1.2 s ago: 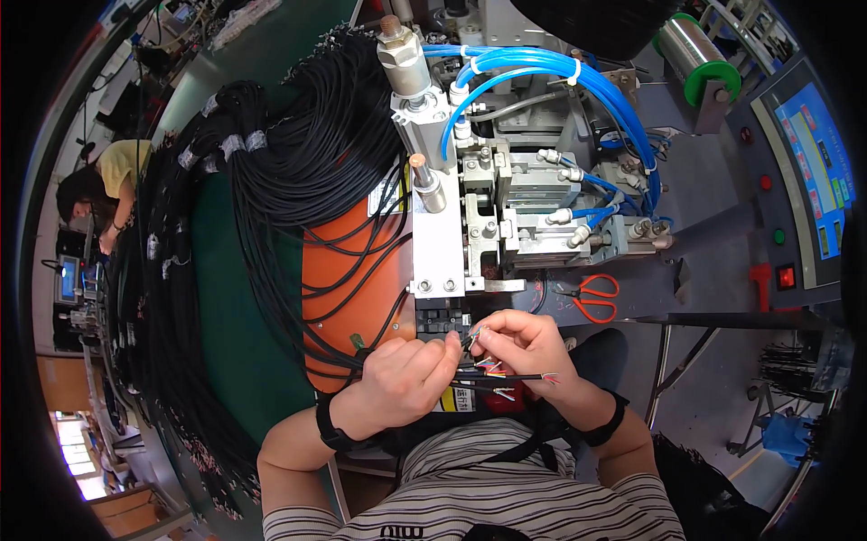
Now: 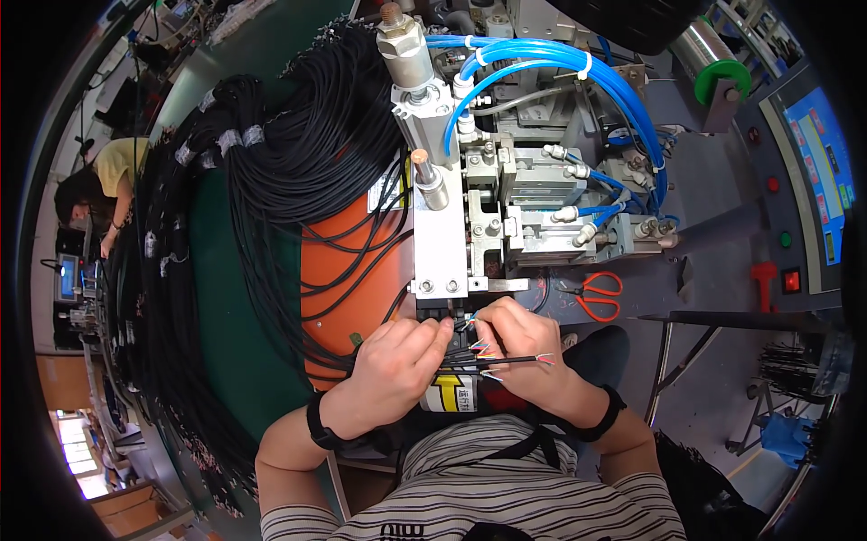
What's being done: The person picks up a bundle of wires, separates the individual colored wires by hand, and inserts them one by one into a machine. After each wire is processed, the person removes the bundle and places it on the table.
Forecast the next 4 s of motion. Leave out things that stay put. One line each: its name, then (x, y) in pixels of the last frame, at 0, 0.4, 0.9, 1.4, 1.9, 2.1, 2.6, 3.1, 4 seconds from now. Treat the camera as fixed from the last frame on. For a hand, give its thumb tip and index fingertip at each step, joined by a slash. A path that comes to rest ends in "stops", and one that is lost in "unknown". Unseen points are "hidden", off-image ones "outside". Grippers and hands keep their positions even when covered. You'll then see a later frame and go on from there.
bunch of black cables with colored wire ends: (458, 361) (465, 365) (459, 346) (417, 346) (421, 354) (451, 345) (463, 359) (456, 382) (467, 376)
left hand: (425, 361)/(451, 320) (439, 359)/(463, 324) (422, 350)/(445, 319) (396, 351)/(405, 331) (420, 363)/(427, 342) (435, 357)/(443, 334) (443, 363)/(458, 331) (460, 365)/(454, 354) (461, 376)/(458, 360)
right hand: (479, 325)/(482, 322) (478, 329)/(483, 322) (475, 322)/(478, 315) (456, 347)/(453, 320) (458, 343)/(449, 329) (470, 336)/(460, 324) (489, 323)/(471, 326) (466, 360)/(460, 330) (484, 343)/(479, 340)

